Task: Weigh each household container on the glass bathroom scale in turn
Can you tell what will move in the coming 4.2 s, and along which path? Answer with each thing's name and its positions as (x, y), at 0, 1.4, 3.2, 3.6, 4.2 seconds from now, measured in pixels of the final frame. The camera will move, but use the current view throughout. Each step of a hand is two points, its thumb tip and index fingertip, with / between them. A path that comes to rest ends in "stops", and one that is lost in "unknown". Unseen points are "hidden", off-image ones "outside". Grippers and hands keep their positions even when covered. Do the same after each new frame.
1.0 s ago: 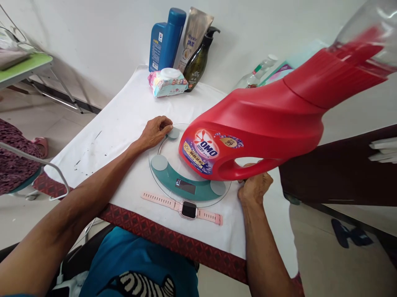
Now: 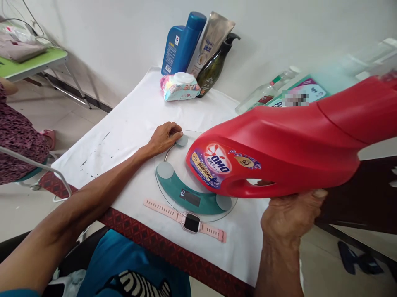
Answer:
red OMO detergent bottle: (285, 150) (176, 67) stops
translucent green detergent jug: (316, 84) (316, 84) hidden (301, 134) hidden
right hand: (312, 179)/(284, 187) (186, 51)/(193, 84) unknown

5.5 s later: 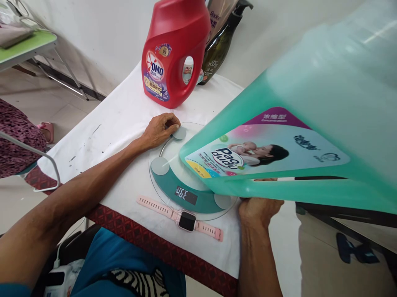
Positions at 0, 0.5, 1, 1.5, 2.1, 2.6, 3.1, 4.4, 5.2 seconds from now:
translucent green detergent jug: (298, 136) (275, 107) (254, 81) (236, 58) (239, 55) stops
small clear bottle with white cap: (277, 70) (277, 70) (277, 70) (277, 70) (277, 70) (305, 53) hidden (238, 144) (238, 144)

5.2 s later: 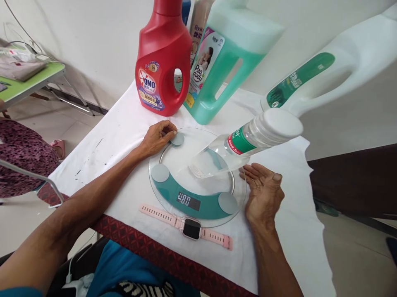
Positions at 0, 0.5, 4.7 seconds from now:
left hand: (175, 133)/(175, 134) (190, 134)/(187, 123) (170, 138)/(169, 135)
right hand: (281, 172)/(252, 165) (277, 173)/(249, 164) (274, 178)/(261, 173)

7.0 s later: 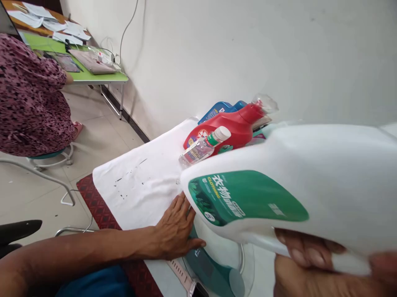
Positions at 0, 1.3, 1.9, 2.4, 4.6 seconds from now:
translucent green detergent jug: (264, 132) (264, 132) (271, 156) (348, 231) (372, 286)
left hand: (206, 247)/(204, 201) (204, 231)/(201, 191) (211, 246)/(212, 196) (208, 242)/(213, 197) (215, 223)/(204, 191)

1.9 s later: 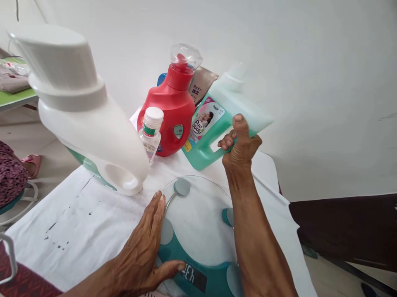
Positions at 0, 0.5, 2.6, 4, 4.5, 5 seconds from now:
translucent green detergent jug: (223, 122) (326, 206) (343, 264) hidden hidden (305, 131)
left hand: (181, 260)/(164, 201) (178, 254)/(166, 202) (174, 235)/(162, 194) (177, 202)/(173, 180) stops
right hand: (240, 113)/(237, 137) outside unknown

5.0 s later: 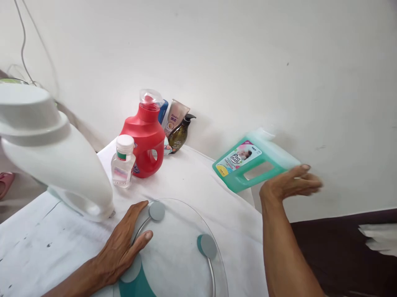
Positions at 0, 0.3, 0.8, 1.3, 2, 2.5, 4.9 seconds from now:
red OMO detergent bottle: (144, 140) (144, 140) (153, 141) (235, 200) (254, 240) (254, 240) hidden
right hand: (309, 161)/(298, 167) (162, 151)/(169, 148) (154, 138)/(165, 155) (265, 227)/(269, 254) outside (245, 267)/(241, 274) unknown

